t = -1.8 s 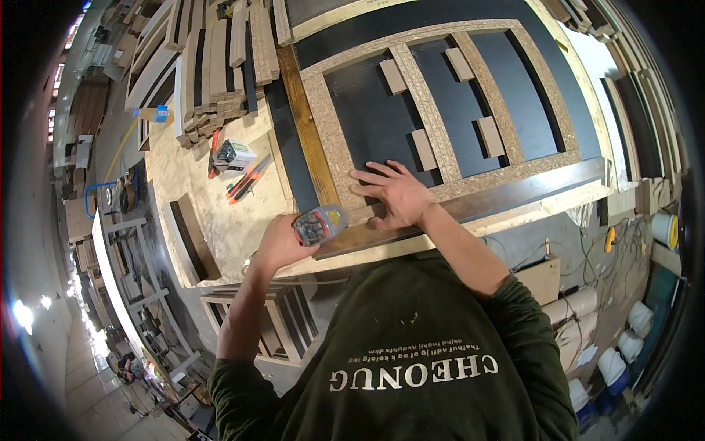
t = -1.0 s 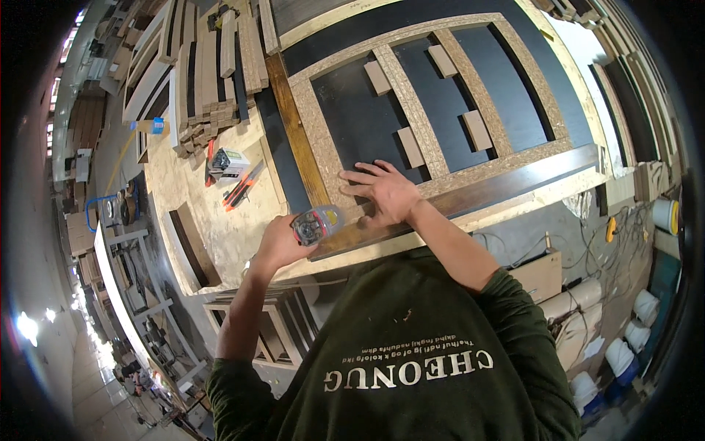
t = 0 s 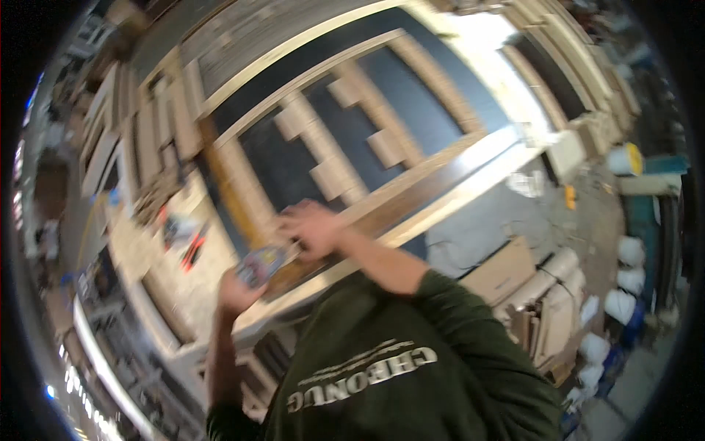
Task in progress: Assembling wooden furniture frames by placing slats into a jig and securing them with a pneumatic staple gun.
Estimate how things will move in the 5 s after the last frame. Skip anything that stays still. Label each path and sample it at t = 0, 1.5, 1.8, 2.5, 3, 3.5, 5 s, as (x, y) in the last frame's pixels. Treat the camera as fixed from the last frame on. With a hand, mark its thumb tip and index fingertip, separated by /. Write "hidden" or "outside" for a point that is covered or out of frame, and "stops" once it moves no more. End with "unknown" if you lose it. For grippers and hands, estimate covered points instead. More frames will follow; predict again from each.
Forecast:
gray and red pneumatic staple gun: (260, 267) hidden hidden hidden (344, 235) (329, 252) (322, 232)
left hand: (264, 283)/(257, 270) (411, 178)/(391, 158) (410, 179)/(388, 163) (376, 211)/(355, 217) (362, 246)/(338, 239) (335, 266)/(310, 257) (329, 250)/(310, 238)
right hand: (303, 257)/(278, 236) (428, 136)/(427, 124) (431, 137)/(430, 127) (432, 137)/(430, 126) (441, 132)/(439, 111) (376, 211)/(348, 188) (371, 211)/(345, 185)

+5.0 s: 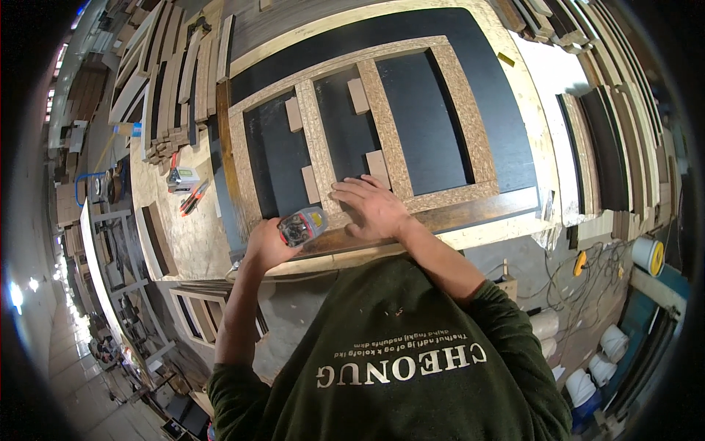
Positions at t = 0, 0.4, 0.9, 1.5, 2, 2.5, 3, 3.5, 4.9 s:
gray and red pneumatic staple gun: (301, 226) (300, 222) (298, 221) (306, 221) (310, 231) (361, 205) (356, 209) (355, 207) (420, 212)
left hand: (299, 246)/(288, 227) (297, 240)/(285, 223) (294, 236)/(288, 224) (308, 238)/(301, 224) (312, 250)/(306, 234) (363, 226)/(360, 205) (355, 224)/(348, 210) (362, 224)/(353, 207) (431, 233)/(418, 210)

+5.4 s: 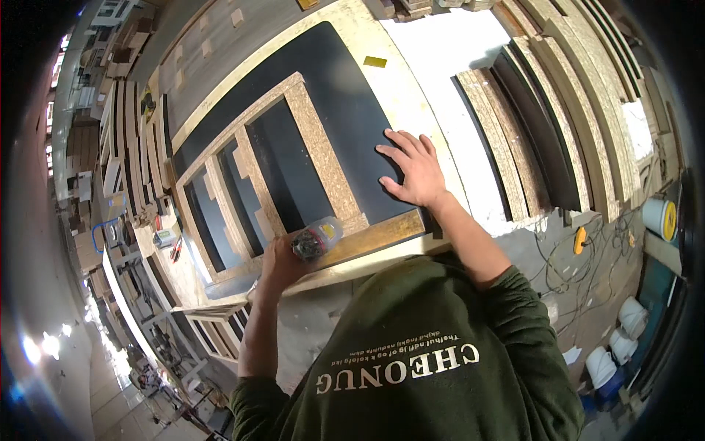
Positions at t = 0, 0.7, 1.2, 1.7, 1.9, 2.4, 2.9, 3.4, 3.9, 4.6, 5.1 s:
gray and red pneumatic staple gun: (315, 239) (319, 241) (327, 237) (292, 258) (266, 265) (204, 265) (176, 251) (149, 235) (164, 196) stops
left hand: (321, 255)/(310, 234) (322, 255)/(313, 233) (329, 254)/(321, 233) (298, 276)/(294, 266) (274, 274)/(282, 257) (208, 284)/(204, 270) (207, 262)/(202, 245) (157, 245)/(144, 233) (169, 199)/(168, 193) stops
right hand: (387, 178)/(383, 148) (385, 178)/(382, 147) (387, 176)/(383, 148) (377, 178)/(374, 150) (360, 173)/(373, 143) (331, 169)/(350, 143) (345, 164)/(358, 141) (343, 154)/(364, 140) (351, 154)/(369, 135) (361, 154)/(382, 135) (360, 154)/(382, 135)

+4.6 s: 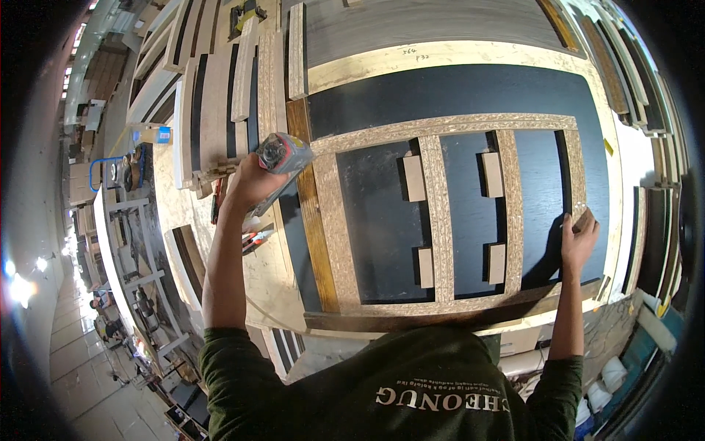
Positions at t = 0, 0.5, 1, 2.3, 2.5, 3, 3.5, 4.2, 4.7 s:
gray and red pneumatic staple gun: (281, 162) (282, 161) (289, 157) (386, 125) (382, 126) (394, 124) (400, 121) (464, 107) (474, 104)
left hand: (286, 173)/(283, 161) (292, 169)/(288, 155) (299, 169)/(292, 153) (391, 143)/(382, 136) (386, 144)/(375, 136) (400, 139)/(387, 130) (405, 135)/(392, 128) (465, 126)/(452, 111) (472, 123)/(460, 112)
right hand: (570, 216)/(589, 208) (570, 216)/(589, 209) (570, 215)/(589, 208) (565, 217)/(584, 208) (564, 216)/(584, 207) (563, 215)/(583, 208) (562, 214)/(582, 207) (556, 206)/(579, 181) (558, 207)/(580, 182)

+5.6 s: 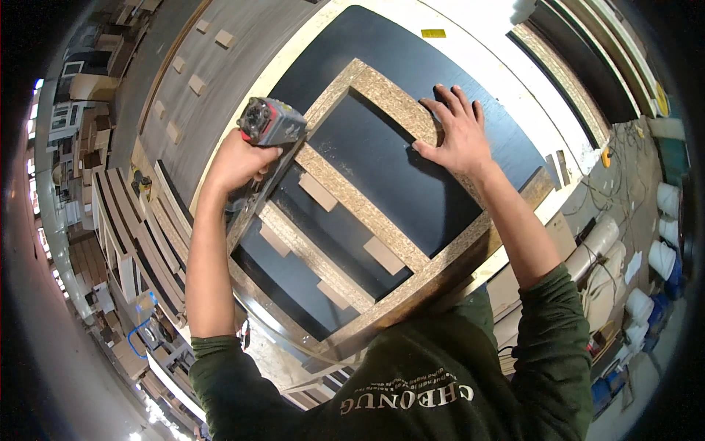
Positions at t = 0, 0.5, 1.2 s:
gray and red pneumatic staple gun: (270, 131) (312, 77) (317, 73)
left hand: (277, 149)/(269, 153) (319, 95)/(305, 102) (326, 91)/(311, 96)

